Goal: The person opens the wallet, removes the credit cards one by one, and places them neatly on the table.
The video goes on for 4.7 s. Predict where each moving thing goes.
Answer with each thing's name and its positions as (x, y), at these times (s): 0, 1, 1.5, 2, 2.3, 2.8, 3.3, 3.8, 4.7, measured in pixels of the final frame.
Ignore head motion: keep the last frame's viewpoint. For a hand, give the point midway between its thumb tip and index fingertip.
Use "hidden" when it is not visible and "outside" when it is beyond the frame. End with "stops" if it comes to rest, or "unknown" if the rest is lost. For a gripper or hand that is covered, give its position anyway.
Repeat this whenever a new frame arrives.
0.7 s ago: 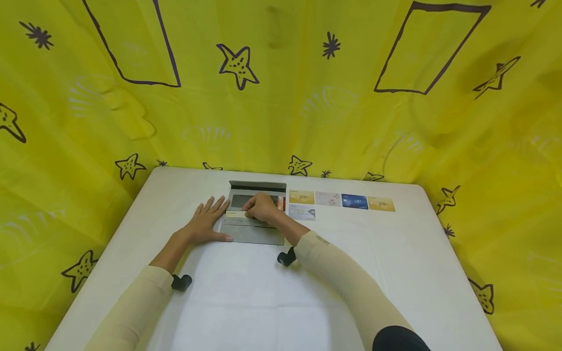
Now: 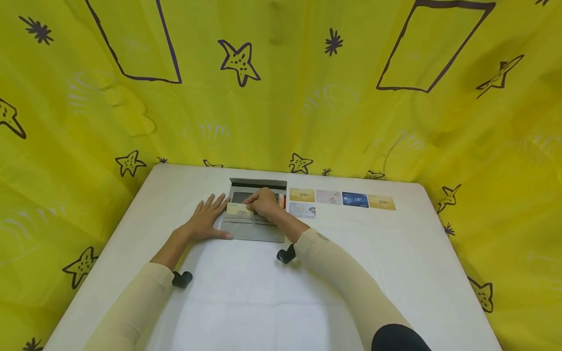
gold credit card: (240, 211) (256, 198) (260, 200) (269, 202) (275, 202) (283, 203) (288, 204) (296, 204) (308, 205)
right hand: (250, 205) (266, 191) (271, 194) (279, 195) (286, 196) (294, 196) (299, 197) (307, 197) (320, 199)

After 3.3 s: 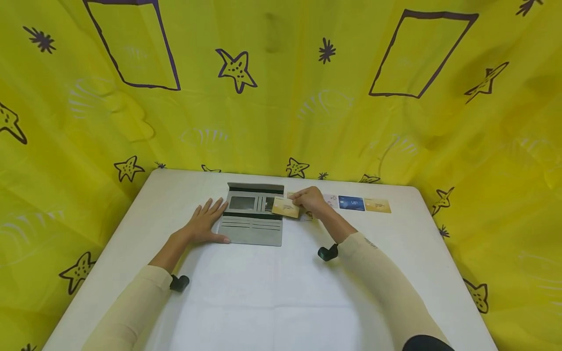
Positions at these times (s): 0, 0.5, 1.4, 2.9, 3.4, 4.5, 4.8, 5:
gold credit card: (285, 208) (293, 208) (305, 208) (327, 215) (328, 217) (323, 216) stops
right hand: (296, 200) (304, 201) (316, 202) (337, 206) (336, 210) (331, 214) stops

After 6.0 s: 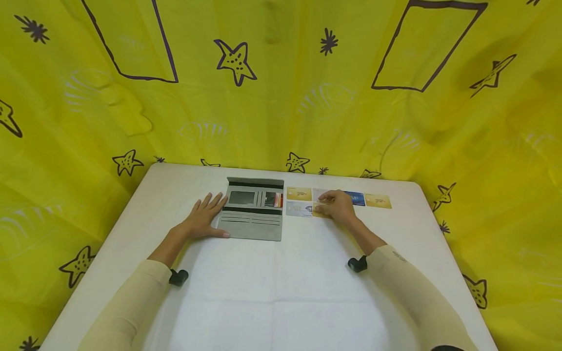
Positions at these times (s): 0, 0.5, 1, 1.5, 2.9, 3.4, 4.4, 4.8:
right hand: (322, 205) (306, 203) (293, 203) (283, 200) (273, 200) (274, 200) (277, 200) (281, 200)

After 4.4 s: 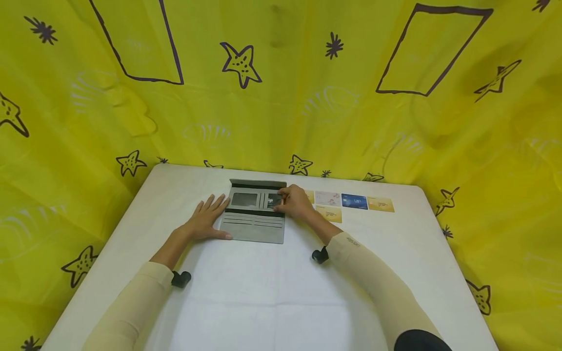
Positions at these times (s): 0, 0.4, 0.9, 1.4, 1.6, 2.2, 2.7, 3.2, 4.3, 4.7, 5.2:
black VIP card: (274, 200) (276, 200) (279, 201) (282, 200) (284, 200) (290, 200) (297, 201) (302, 203) (318, 206) (324, 207) (331, 209)
right hand: (280, 202) (283, 202) (289, 202) (295, 200) (297, 200) (303, 200) (310, 201) (315, 203) (332, 207) (338, 208) (346, 210)

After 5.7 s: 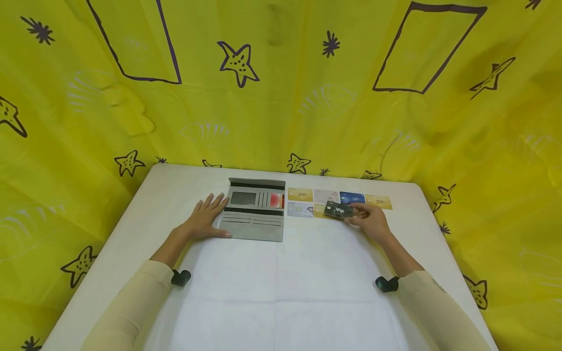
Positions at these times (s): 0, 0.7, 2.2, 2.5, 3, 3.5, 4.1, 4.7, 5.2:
black VIP card: (339, 211) (350, 211) (356, 213) stops
right hand: (353, 213) (364, 213) (371, 215) (369, 218) (367, 217) (351, 214) (327, 207) (305, 203) (288, 199)

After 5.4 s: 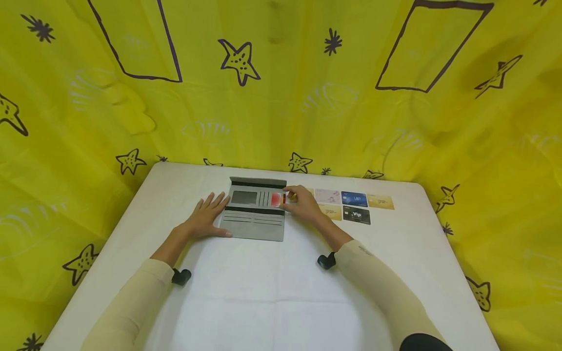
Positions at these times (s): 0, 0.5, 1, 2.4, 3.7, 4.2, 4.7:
white card with red circle: (276, 199) (276, 199) (277, 199) (278, 199) (293, 199) (298, 200) (305, 203)
right hand: (286, 199) (282, 200) (281, 201) (285, 201) (305, 201) (311, 202) (318, 205)

